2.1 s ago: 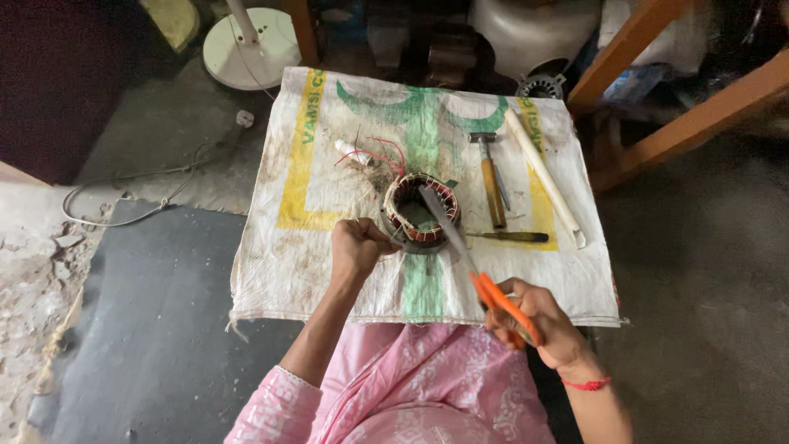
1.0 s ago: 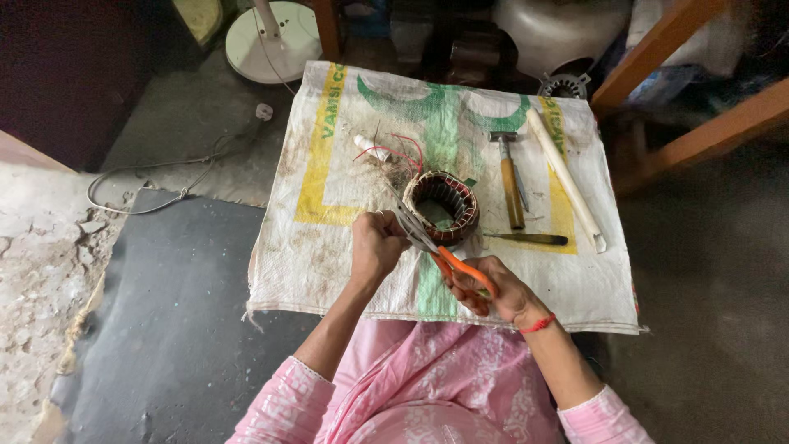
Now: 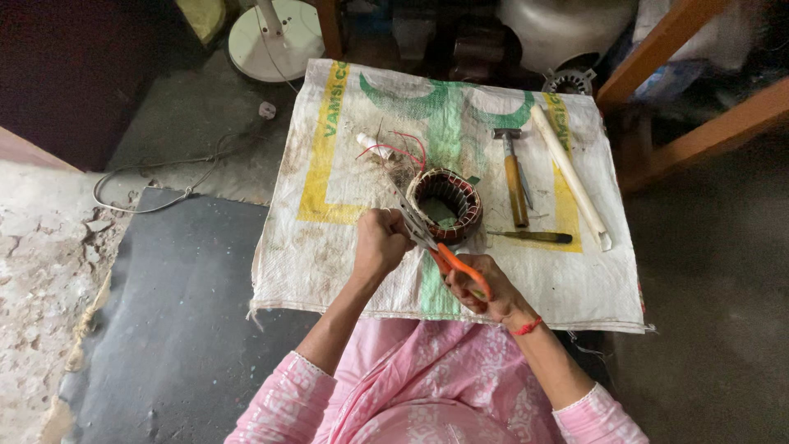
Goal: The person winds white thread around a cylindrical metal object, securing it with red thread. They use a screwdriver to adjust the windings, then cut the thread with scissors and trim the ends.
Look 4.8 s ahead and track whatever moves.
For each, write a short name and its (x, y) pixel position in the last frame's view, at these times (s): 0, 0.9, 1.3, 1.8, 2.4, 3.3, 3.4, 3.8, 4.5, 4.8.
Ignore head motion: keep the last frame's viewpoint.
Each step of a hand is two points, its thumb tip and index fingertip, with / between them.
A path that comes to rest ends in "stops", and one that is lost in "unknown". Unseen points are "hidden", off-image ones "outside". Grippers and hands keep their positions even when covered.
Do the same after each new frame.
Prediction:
orange-handled scissors: (436, 249) (522, 176) stops
left hand: (404, 238)/(402, 240) (409, 200)/(396, 168) (414, 205)/(416, 171) (411, 211)/(415, 178) (414, 211)/(419, 177) (376, 200)/(390, 185) (378, 199)/(394, 188) (386, 192)/(401, 188) (395, 188)/(406, 189) (396, 187)/(406, 187)
right hand: (450, 273)/(446, 277) (523, 195)/(532, 186) (476, 212)/(470, 189) (480, 213)/(467, 196) (486, 211)/(468, 199) (486, 223)/(517, 199) (486, 223)/(512, 202) (492, 219)/(496, 210) (494, 225)/(504, 214) (494, 220)/(504, 209)

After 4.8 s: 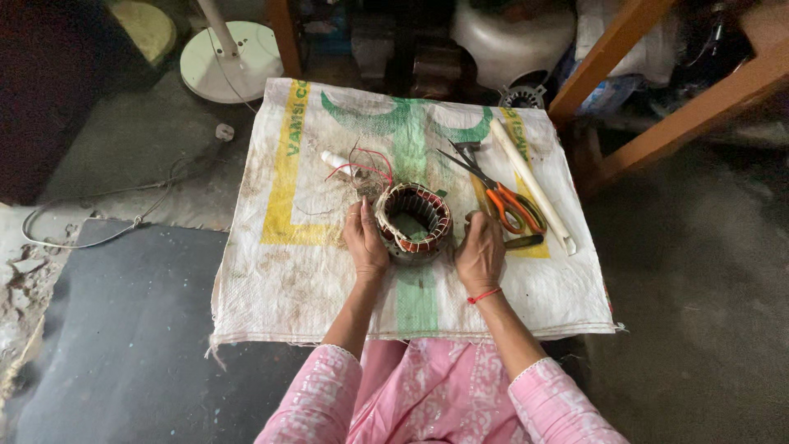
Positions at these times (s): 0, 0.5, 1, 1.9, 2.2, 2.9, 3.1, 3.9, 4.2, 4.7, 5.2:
thin wire lacing needle: hidden hidden hidden (380, 230) (373, 229) (400, 222) hidden hidden hidden hidden hidden
left hand: (364, 204)/(374, 203) (366, 206)/(374, 200) (343, 216)/(333, 197) (366, 235)/(371, 223) (368, 235)/(376, 227) (377, 238)/(381, 230) (366, 233)/(368, 227) (318, 129)/(319, 127) (286, 177)/(272, 161) (297, 203)/(284, 188) (335, 210)/(332, 180)
right hand: (464, 232)/(472, 220) (479, 234)/(471, 219) (481, 235)/(472, 223) (415, 215)/(409, 211) (388, 216)/(386, 209) (414, 217)/(401, 208) (464, 190)/(457, 187) (448, 219)/(449, 218) (445, 219)/(447, 220) (537, 222)/(534, 215) (473, 239)/(475, 231)

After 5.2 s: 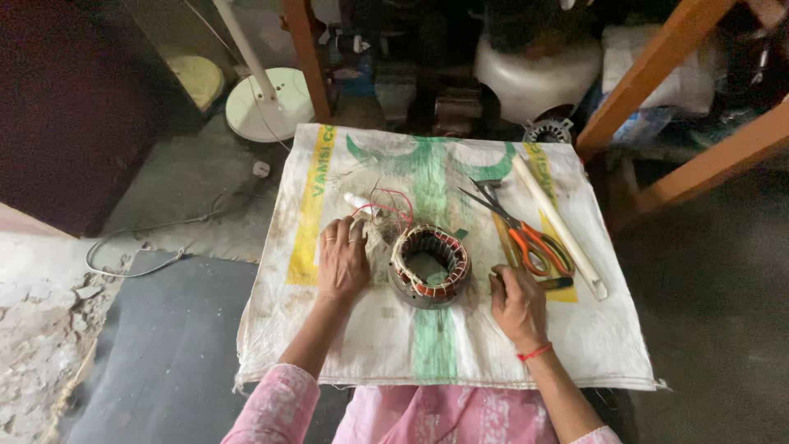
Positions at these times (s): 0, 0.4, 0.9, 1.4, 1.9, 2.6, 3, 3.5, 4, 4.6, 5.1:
white thread spool: (360, 203) (356, 204) (350, 214) (338, 231) (429, 299) (492, 276) (498, 262) (498, 262) (498, 262) (498, 262) hidden
thin wire lacing needle: hidden hidden hidden hidden hidden hidden hidden (489, 320) (441, 295) hidden hidden
left hand: (359, 245)/(356, 216) (346, 208)/(364, 189) (327, 207)/(332, 193) (329, 230)/(321, 214) (415, 300)/(408, 280) (484, 311)/(495, 283) (497, 326)/(492, 294) (492, 317)/(497, 313) (432, 290)/(450, 295) (457, 293)/(459, 291) (384, 258)/(387, 255)
right hand: (497, 276)/(499, 268) (496, 278)/(498, 274) (493, 273)/(496, 270) (499, 264)/(504, 260) (443, 310)/(464, 276) (504, 246)/(504, 251) (518, 197)/(515, 208) (496, 321)/(507, 317) (459, 313)/(456, 305) (459, 323)/(458, 295) (480, 234)/(481, 239)

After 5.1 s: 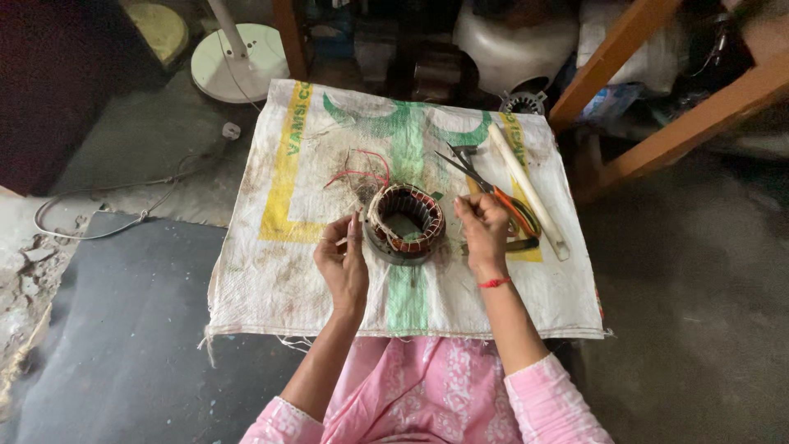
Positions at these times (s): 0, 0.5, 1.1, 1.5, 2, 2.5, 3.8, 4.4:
left hand: (359, 221)/(363, 219) (385, 212)/(380, 203) (395, 204)/(376, 186) (392, 203)/(376, 177) (399, 177)/(390, 170) (361, 135)/(340, 111) (336, 174)/(333, 161) (365, 261)/(359, 243)
right hand: (454, 201)/(455, 206) (441, 211)/(446, 209) (436, 215)/(442, 210) (437, 215)/(444, 212) (455, 227)/(458, 228) (451, 231)/(453, 233) (467, 224)/(466, 219) (477, 222)/(484, 201)

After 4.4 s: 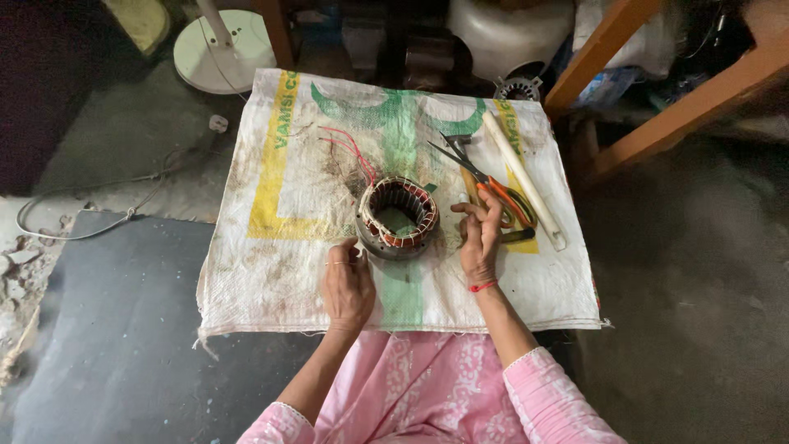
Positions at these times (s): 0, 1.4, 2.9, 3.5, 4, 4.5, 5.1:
thin wire lacing needle: hidden hidden (446, 271) (439, 284) (463, 239) (454, 239) (456, 238)
left hand: (360, 255)/(353, 238) (398, 283)/(403, 289) (457, 291)/(452, 240) (431, 277)/(426, 289) (380, 266)/(374, 270) (387, 262)/(351, 224) (398, 262)/(357, 213)
right hand: (472, 213)/(480, 192) (473, 225)/(474, 213) (460, 281)/(463, 284) (447, 292)/(446, 292) (465, 241)/(468, 246) (458, 243)/(457, 243) (458, 242)/(459, 242)

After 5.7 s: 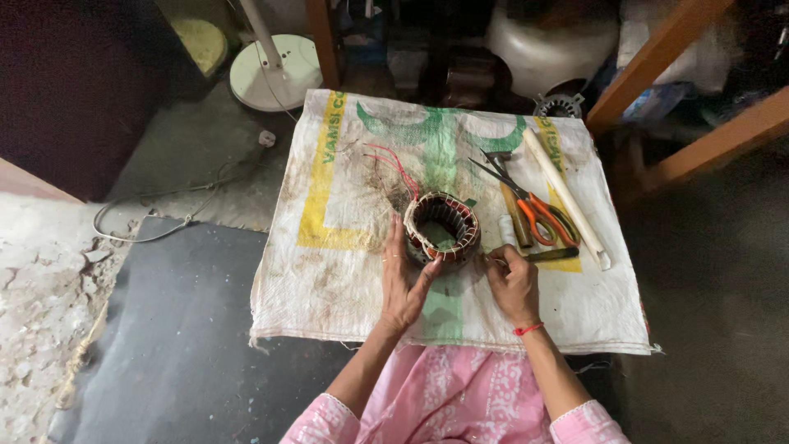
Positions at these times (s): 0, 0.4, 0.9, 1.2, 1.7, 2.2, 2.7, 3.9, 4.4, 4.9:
thin wire lacing needle: (488, 257) (486, 260) (486, 261) (488, 259) (482, 226) (475, 189) hidden (442, 179) (499, 208) hidden
left hand: (441, 261)/(398, 215) (443, 259)/(396, 220) (446, 266)/(390, 220) (448, 267)/(389, 221) (432, 255)/(392, 219) (443, 261)/(397, 218) (403, 207)/(396, 190) (412, 206)/(395, 186) (409, 204)/(397, 187) (382, 216)/(386, 213)
right hand: (489, 258)/(491, 258) (489, 264)/(490, 263) (485, 262)/(486, 265) (487, 261)/(490, 264) (477, 203)/(470, 205) (479, 201)/(473, 203) (451, 179)/(449, 187) (449, 181)/(446, 187) (507, 187)/(505, 191) (482, 213)/(484, 220)

